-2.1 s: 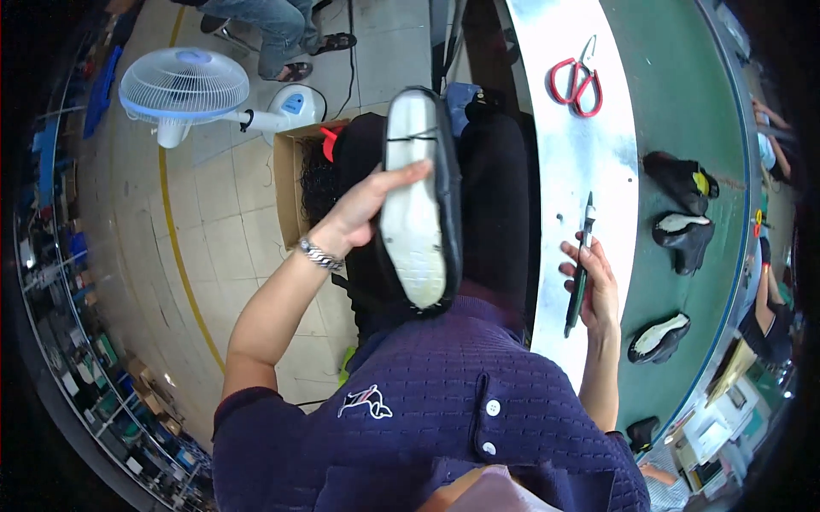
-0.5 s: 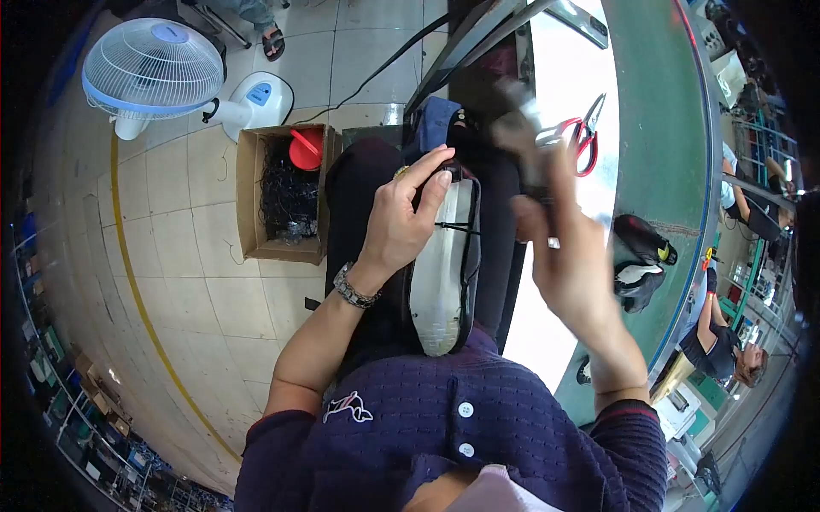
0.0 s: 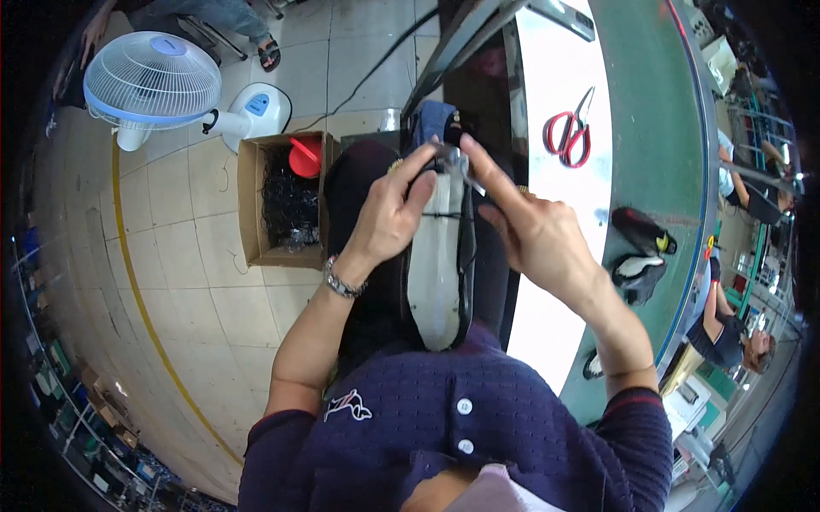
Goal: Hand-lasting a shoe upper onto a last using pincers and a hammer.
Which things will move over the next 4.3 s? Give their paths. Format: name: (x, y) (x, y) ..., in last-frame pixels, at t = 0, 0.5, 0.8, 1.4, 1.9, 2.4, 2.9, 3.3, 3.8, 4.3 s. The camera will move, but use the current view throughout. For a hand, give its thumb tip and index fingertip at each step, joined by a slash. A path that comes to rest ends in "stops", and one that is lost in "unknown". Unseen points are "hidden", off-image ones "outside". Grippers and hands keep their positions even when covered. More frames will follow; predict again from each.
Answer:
black shoe upper on a last with white insole: (439, 250) (434, 245) (426, 245) (428, 245) (441, 240) (438, 244) (441, 239) (447, 242) (490, 185) (495, 148)
green-handled lasting pincers: (484, 189) (570, 207) (557, 229) (560, 237) (560, 237) (560, 237) (560, 237) (560, 237) (566, 245) (561, 250)
red-handled scissors: (571, 131) (571, 131) (571, 131) (579, 181) (504, 328) (490, 317) (564, 237) (581, 179) (588, 180) (588, 180)
black tie thread: (442, 215) (440, 205) (431, 204) (432, 207) (440, 203) (428, 212) (222, 234) hidden hidden hidden
left hand: (435, 180)/(438, 150) (425, 222)/(403, 157) (443, 220)/(436, 202) (419, 217)/(415, 214) (431, 213)/(427, 212) (423, 219)/(423, 217) (235, 222)/(219, 213) (446, 259)/(463, 231) (521, 188)/(535, 162) (534, 127)/(532, 104)
right hand: (496, 205)/(483, 137) (550, 226)/(574, 180) (557, 211)/(569, 193) (561, 192)/(555, 185) (525, 321)/(472, 328) (473, 303)/(469, 330) (548, 238)/(557, 231) (583, 197)/(590, 186) (545, 242)/(567, 221) (541, 256)/(540, 245)

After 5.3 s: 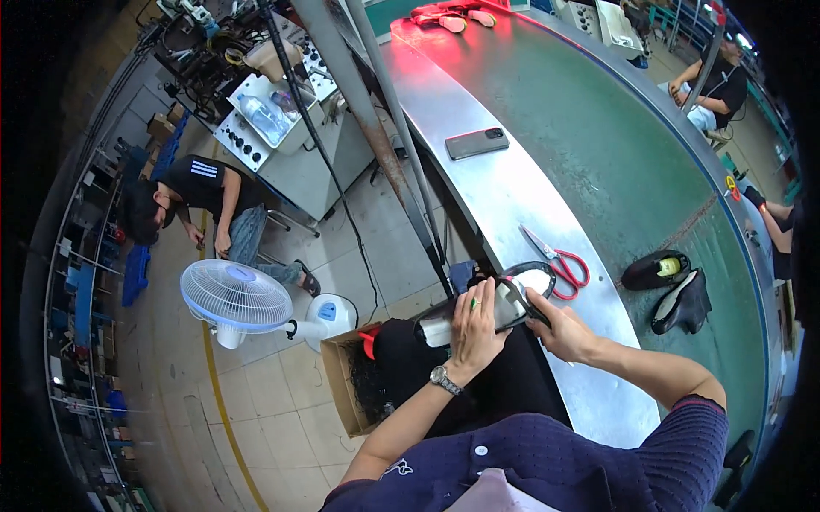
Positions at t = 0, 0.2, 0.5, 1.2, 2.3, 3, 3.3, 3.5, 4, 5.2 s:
green-handled lasting pincers: (533, 312) (531, 308) (534, 310) (525, 260) (521, 274) (489, 288) (495, 298) (484, 293) (469, 313) (455, 321)
left hand: (506, 328)/(489, 277) (504, 323)/(487, 275) (510, 327)/(499, 283) (508, 316)/(493, 281) (504, 314)/(487, 282) (504, 311)/(487, 283) (481, 319)/(466, 283) (478, 316)/(470, 290) (478, 316)/(474, 300) (453, 337)/(421, 289)
right hand: (531, 325)/(526, 290) (530, 322)/(524, 288) (559, 316)/(539, 283) (528, 282)/(528, 245) (528, 286)/(523, 247) (512, 297)/(499, 257) (515, 296)/(498, 258) (509, 303)/(490, 261) (499, 311)/(477, 270) (490, 309)/(476, 273)

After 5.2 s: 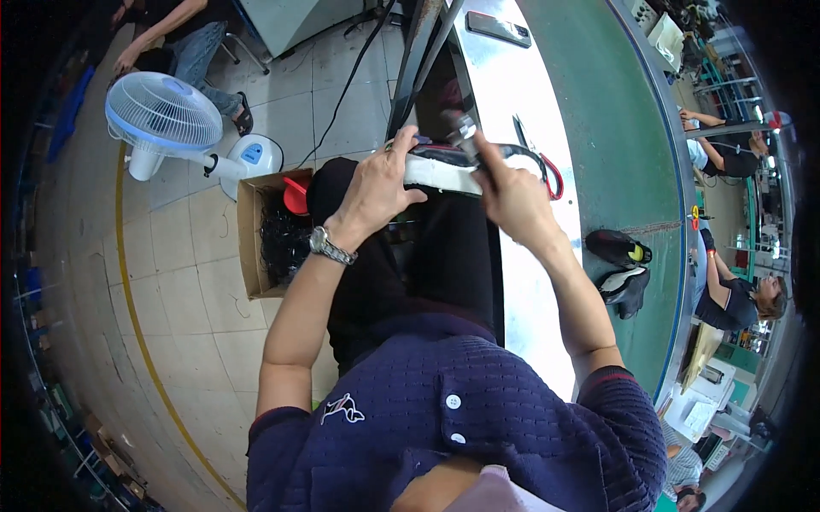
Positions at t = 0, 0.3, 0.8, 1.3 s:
black shoe upper on a last with white insole: (469, 170) (444, 215) (406, 235) (419, 238)
green-handled lasting pincers: (479, 160) (508, 208) (428, 251) (440, 269)
left hand: (427, 193)/(415, 123) (428, 241)/(377, 161) (375, 246)/(371, 239) (384, 237)/(397, 211)
right hand: (486, 174)/(487, 130) (504, 223)/(506, 184) (451, 273)/(415, 227) (457, 286)/(418, 247)

